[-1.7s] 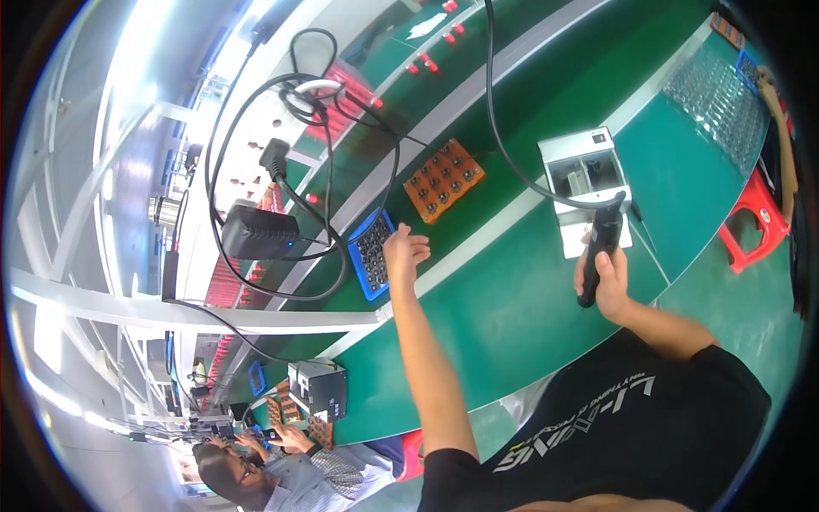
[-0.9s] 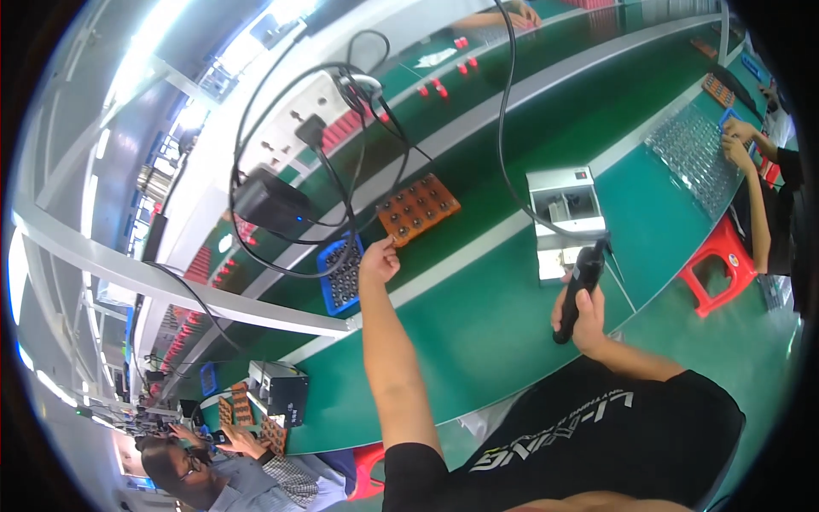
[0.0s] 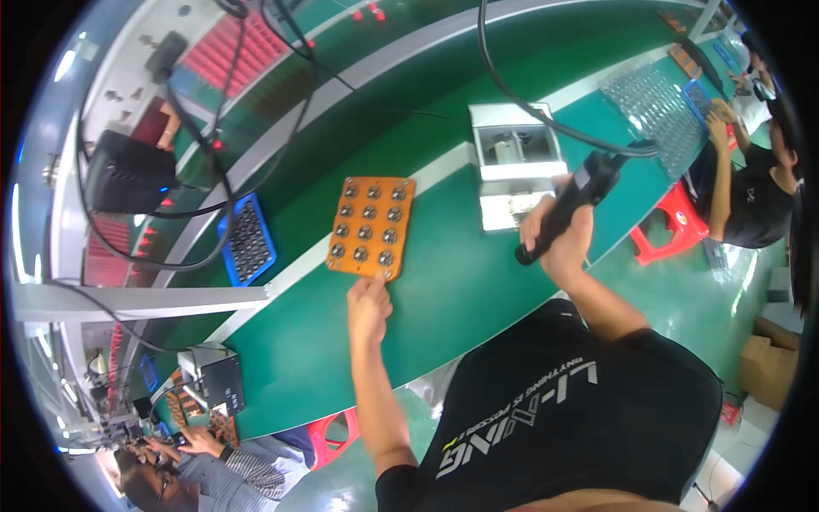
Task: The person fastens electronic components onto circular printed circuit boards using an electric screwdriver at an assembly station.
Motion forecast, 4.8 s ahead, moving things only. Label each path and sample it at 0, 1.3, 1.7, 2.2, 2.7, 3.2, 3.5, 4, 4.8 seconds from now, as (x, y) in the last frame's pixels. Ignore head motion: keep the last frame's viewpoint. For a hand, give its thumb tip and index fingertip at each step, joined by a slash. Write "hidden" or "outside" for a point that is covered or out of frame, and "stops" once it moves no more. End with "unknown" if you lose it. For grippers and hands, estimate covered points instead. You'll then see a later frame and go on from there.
black electric screwdriver: (572, 205) (501, 203) (464, 215) (427, 221) (470, 181) (557, 156) (529, 160) (453, 200) (432, 205)
orange fixture plate with round circuit boards: (371, 227) (402, 268) (402, 267) (401, 268) (399, 266) (402, 259) (402, 259) (397, 259) (396, 256)
left hand: (380, 271)/(379, 287) (368, 311)/(363, 313) (446, 287)/(437, 276) (444, 285)/(436, 275) (443, 287)/(434, 278) (446, 275)/(436, 270) stops
right hand: (594, 207)/(555, 178) (527, 218)/(480, 185) (472, 236)/(442, 203) (420, 255)/(408, 222) (481, 197)/(444, 176) (570, 170)/(534, 142) (544, 165)/(509, 153) (462, 212)/(434, 193) (430, 230)/(413, 208)

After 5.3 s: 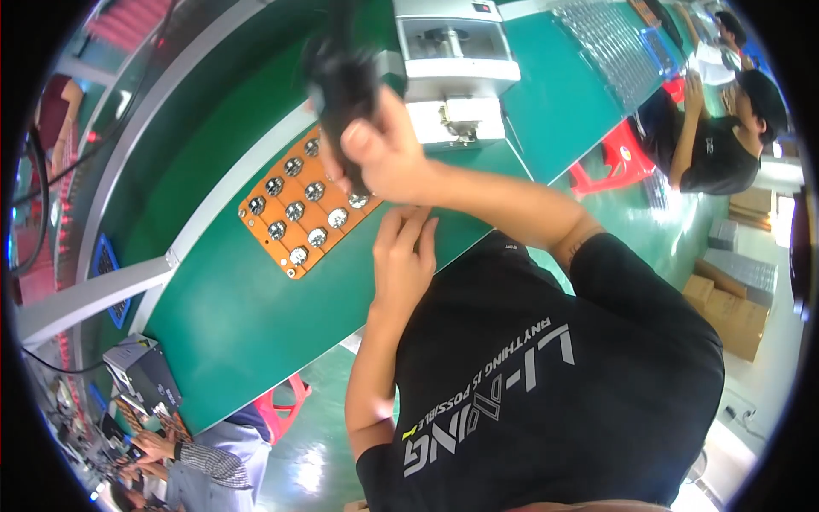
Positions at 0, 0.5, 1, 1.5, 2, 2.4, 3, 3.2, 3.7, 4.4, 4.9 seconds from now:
black electric screwdriver: (346, 109) (589, 63) (605, 98) (609, 113) (613, 108) (606, 103) (611, 110) (609, 110) (607, 109) (629, 115) (594, 61)
left hand: (430, 220)/(429, 205) (450, 160)/(445, 161) (473, 201)/(470, 197) (456, 181)/(464, 179) (435, 101)/(445, 91) (477, 233)/(478, 225) (474, 243)/(482, 234) (474, 244)/(481, 234) (479, 242)/(483, 238) (294, 206)/(233, 185) (340, 280)/(225, 222)
right hand: (354, 129)/(312, 107) (657, 43)/(607, 16) (640, 96)/(584, 67) (638, 117)/(584, 88) (641, 109)/(584, 81) (635, 103)/(576, 77) (639, 114)/(584, 85) (637, 112)/(581, 84) (637, 112)/(579, 84) (675, 130)/(600, 67) (645, 104)/(546, 27)

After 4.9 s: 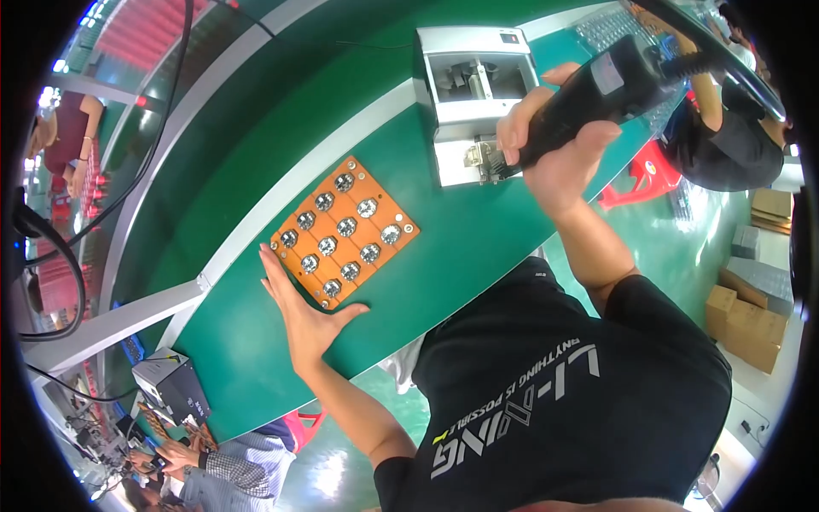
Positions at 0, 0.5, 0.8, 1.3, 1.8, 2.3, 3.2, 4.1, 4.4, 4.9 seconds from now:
black electric screwdriver: (582, 102) (497, 101) (518, 103) (527, 104) (459, 214) (432, 240) (422, 226) (483, 205) (550, 192) (588, 145)
orange fixture plate with round circuit boards: (342, 233) (362, 240) (364, 242) stops
left hand: (369, 307)/(262, 251) (362, 304)/(281, 240) (386, 297)/(300, 265) (396, 286)/(378, 284) (404, 284)/(394, 278) (412, 285)/(401, 276) (404, 283)/(399, 278) (394, 270)/(394, 261) (396, 268)/(396, 255) (398, 268)/(401, 253)
right hand: (625, 137)/(542, 72) (552, 108)/(459, 72) (588, 106)/(491, 61) (579, 120)/(501, 70) (521, 234)/(424, 177) (470, 281)/(405, 205) (442, 264)/(393, 191) (529, 230)/(456, 169) (605, 215)/(524, 147) (641, 178)/(562, 88)

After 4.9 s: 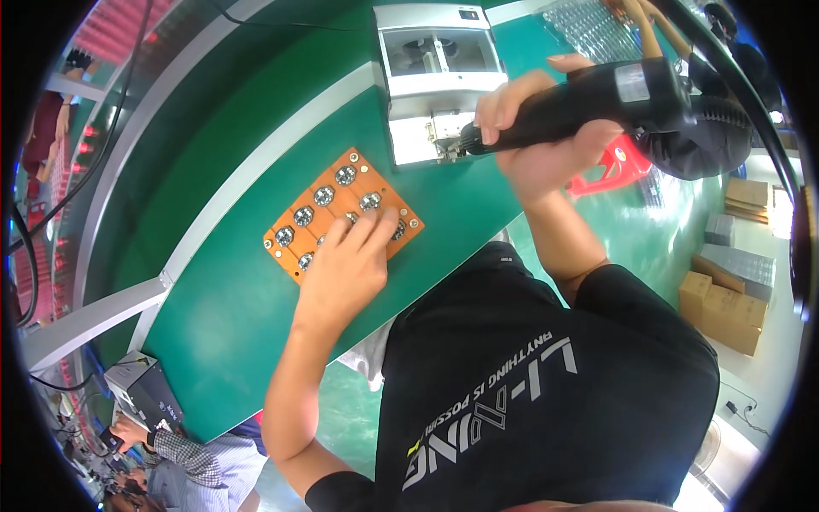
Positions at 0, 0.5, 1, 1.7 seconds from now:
black electric screwdriver: (578, 108) (542, 77) (563, 108) (426, 206)
left hand: (372, 251)/(375, 234) (377, 242)/(377, 233) (366, 92)/(380, 70) (382, 268)/(373, 260)
right hand: (635, 139)/(550, 54) (574, 90)/(492, 55) (611, 135)/(521, 72) (451, 252)/(384, 171)

